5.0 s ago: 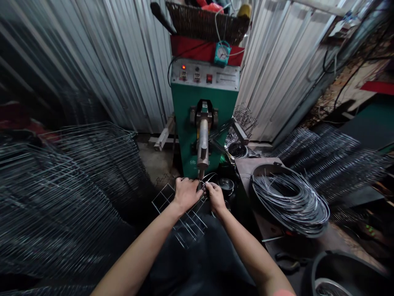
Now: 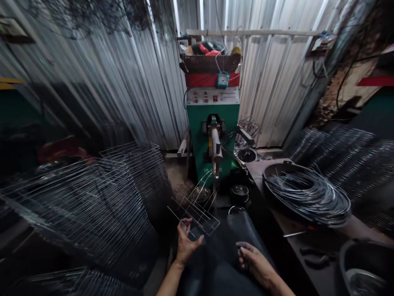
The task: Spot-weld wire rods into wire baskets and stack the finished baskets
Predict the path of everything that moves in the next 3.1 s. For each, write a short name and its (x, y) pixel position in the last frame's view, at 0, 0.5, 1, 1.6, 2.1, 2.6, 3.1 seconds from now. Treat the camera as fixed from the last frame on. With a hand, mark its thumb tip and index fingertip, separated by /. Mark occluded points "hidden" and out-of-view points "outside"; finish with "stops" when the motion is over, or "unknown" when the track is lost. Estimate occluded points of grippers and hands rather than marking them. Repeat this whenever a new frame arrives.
wire basket with arched handle: (195, 214) (200, 231) (157, 249) (196, 259) (199, 249) (199, 248) (202, 246)
left hand: (201, 235)/(188, 221) (192, 254)/(182, 231) (120, 284)/(121, 257) (169, 263)/(171, 248) (174, 251)/(177, 240) (177, 251)/(180, 238) (177, 252)/(181, 243)
right hand: (240, 248)/(237, 245) (251, 261)/(247, 268) (239, 233)/(237, 230) (258, 231)/(253, 234) (257, 231)/(253, 236) (255, 230)/(252, 237) (252, 227)/(248, 230)

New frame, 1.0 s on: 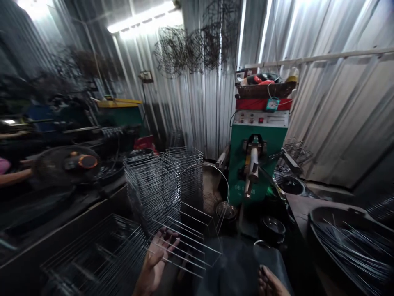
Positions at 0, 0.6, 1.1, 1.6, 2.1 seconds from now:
wire basket with arched handle: (187, 237) (214, 267) (217, 259) (218, 258) (220, 258)
left hand: (160, 247)/(164, 230) (192, 254)/(195, 244) (198, 247)/(201, 240) (200, 249)/(203, 240) (199, 250)/(203, 245)
right hand: (263, 270)/(261, 267) (290, 281)/(282, 282) (288, 280)/(281, 285) (286, 278)/(279, 285) (281, 273)/(276, 275)

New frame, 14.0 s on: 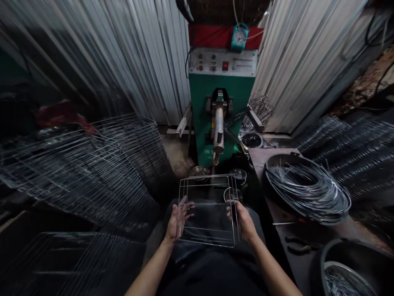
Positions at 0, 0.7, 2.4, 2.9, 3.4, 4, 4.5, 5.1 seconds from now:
rectangular wire basket: (207, 210) (204, 197) (205, 192) (206, 194) (198, 177) (209, 178) stops
curved wire rod: hidden hidden hidden (268, 182) (234, 167) (230, 167) stops
left hand: (174, 203)/(188, 197) (206, 214)/(200, 199) (207, 193)/(199, 185) (202, 188)/(197, 175) (196, 170)/(191, 161) (207, 171)/(204, 163) stops
right hand: (236, 202)/(228, 202) (215, 210)/(207, 211) (304, 194)/(297, 192) (305, 184)/(293, 181) (245, 169)/(241, 169) (234, 166)/(233, 168) stops

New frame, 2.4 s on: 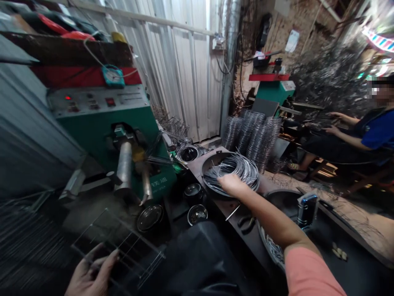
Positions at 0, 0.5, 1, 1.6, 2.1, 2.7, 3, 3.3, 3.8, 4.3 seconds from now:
rectangular wire basket: (120, 251) (121, 251) (110, 236) (135, 225) (134, 223) (133, 223) (133, 223) (133, 225) (133, 224) (133, 227)
curved wire rod: hidden (171, 198) (159, 194) (160, 194) (159, 194) (159, 193) (160, 193) (159, 193) (159, 192) (172, 190)
left hand: (118, 252)/(110, 248) (107, 252)/(103, 237) (97, 232)/(95, 221) (128, 218)/(126, 209) (127, 215)/(125, 207) stops
right hand: (223, 182)/(220, 183) (193, 185)/(191, 185) (169, 190)/(168, 191) (164, 191)/(165, 193) (163, 189)/(165, 192) (164, 189)/(166, 191) (164, 189)/(166, 191) (164, 188)/(166, 190) (164, 189)/(166, 190) (184, 189)/(183, 189)

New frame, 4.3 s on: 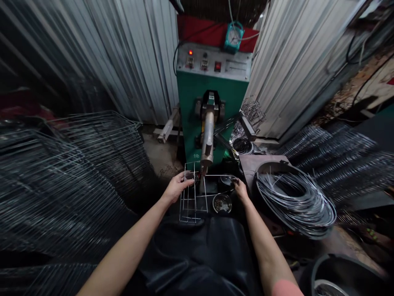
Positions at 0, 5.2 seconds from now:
left hand: (195, 180)/(192, 172) (184, 194)/(183, 188)

